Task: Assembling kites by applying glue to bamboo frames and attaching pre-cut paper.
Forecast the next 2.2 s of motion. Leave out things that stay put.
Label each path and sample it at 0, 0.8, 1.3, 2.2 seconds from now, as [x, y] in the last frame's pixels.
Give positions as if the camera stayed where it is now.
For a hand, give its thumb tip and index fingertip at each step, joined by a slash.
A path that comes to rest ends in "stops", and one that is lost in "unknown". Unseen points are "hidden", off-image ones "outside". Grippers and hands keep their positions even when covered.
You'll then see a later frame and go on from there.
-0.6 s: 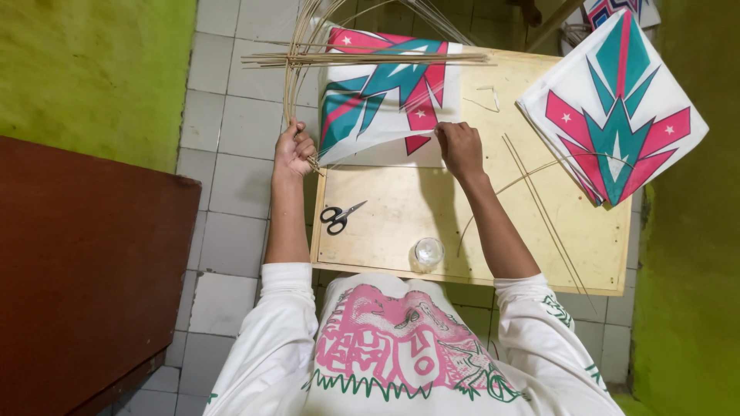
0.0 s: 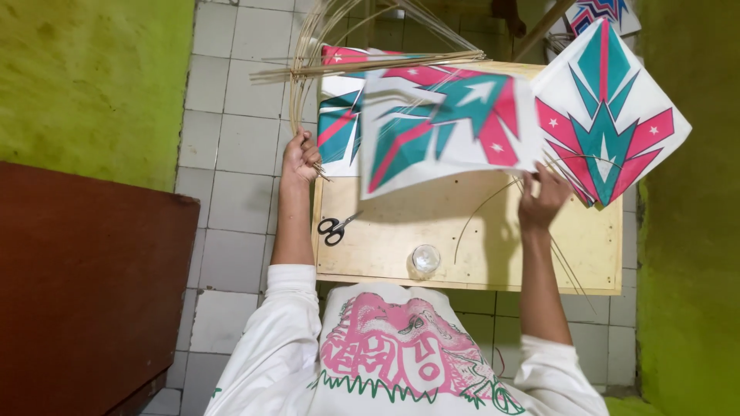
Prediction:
bundle of bamboo kite frames: [321, 69] [344, 80] stops
white kite paper sheet with teal and pink print: [445, 125] [578, 208] [548, 208] [573, 194]
left hand: [300, 125]/[308, 133] [343, 150]/[317, 141] [401, 212]/[397, 199] [553, 220]/[566, 213]
right hand: [522, 169]/[536, 159] [512, 267]/[522, 260] [477, 257]/[483, 250] [619, 278]/[670, 283]

